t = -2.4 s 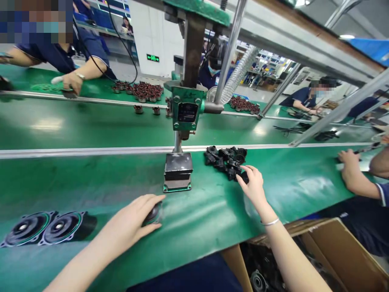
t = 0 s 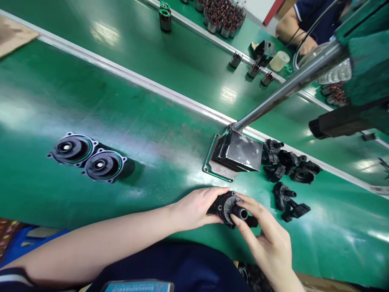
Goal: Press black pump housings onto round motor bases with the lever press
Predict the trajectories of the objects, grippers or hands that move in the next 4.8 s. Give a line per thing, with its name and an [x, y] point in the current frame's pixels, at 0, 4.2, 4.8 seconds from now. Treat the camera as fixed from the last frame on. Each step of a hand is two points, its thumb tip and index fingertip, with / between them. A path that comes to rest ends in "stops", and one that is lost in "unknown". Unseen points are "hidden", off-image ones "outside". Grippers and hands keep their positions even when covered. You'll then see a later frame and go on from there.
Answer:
round motor base: [216, 207] [264, 154] [245, 215]
black pump housing: [233, 208] [332, 159] hidden
left hand: [226, 224]/[232, 190] [272, 173]/[275, 135] [251, 213]/[264, 188]

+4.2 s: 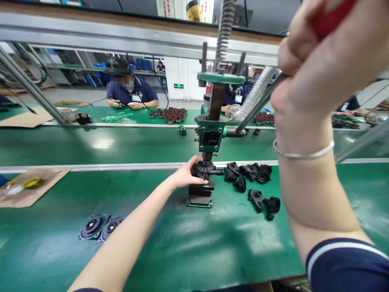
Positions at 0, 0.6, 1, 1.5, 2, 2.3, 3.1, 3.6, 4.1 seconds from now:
round motor base: [202, 177] [199, 213] [262, 254] hidden hidden hidden hidden hidden hidden
round motor base: [111, 229] [111, 229] [111, 229] [111, 229] [171, 226] [204, 225] [207, 226] [199, 230] [198, 231]
black pump housing: [205, 169] [215, 215] [275, 251] [320, 220] [364, 190] hidden hidden hidden hidden
black pump housing: [272, 207] [272, 207] [272, 207] [272, 207] [273, 206] [272, 212] [229, 216] [211, 226] [212, 228]
left hand: [208, 185]/[205, 166] [206, 212]/[198, 193] [270, 264]/[272, 234] [198, 243]/[202, 205] unknown

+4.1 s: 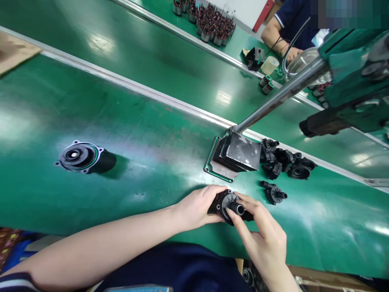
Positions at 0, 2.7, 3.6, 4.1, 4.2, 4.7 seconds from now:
round motor base: [216, 205] [259, 155] [259, 152] [256, 151] [257, 150] [251, 157]
black pump housing: [233, 208] [263, 143] [263, 141] [260, 141] [260, 140] [256, 145]
left hand: [226, 221]/[229, 190] [272, 174]/[272, 137] [269, 164]/[271, 131] [264, 163]/[270, 131] [265, 164]/[269, 131] [261, 168]/[266, 135]

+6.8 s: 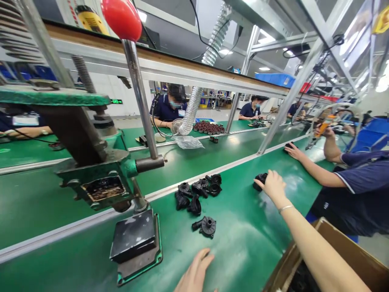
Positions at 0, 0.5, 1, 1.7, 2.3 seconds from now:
black pump housing: [207, 226] [209, 241] [211, 257] [197, 268] [174, 277]
left hand: outside/[211, 256] outside outside outside/[135, 276] outside/[140, 283]

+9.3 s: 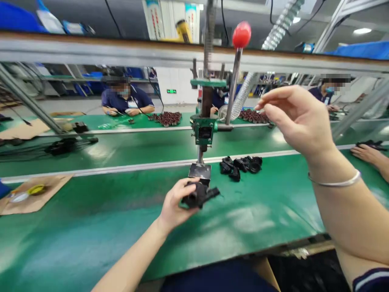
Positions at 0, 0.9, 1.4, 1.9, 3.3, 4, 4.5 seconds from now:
round motor base: [191, 198] [217, 210] [251, 193] [285, 175] hidden hidden hidden
round motor base: hidden hidden [110, 199] [124, 191] [203, 209] [195, 214] [194, 214]
black pump housing: [201, 194] [226, 207] hidden hidden hidden hidden hidden
black pump housing: hidden hidden hidden hidden [231, 205] [205, 208] [205, 209]
left hand: [201, 204]/[198, 188] [227, 216]/[226, 201] [227, 232]/[219, 200] [135, 196]/[125, 178] [209, 224]/[200, 200] stops
right hand: [267, 109]/[262, 100] [224, 213]/[224, 198] unknown

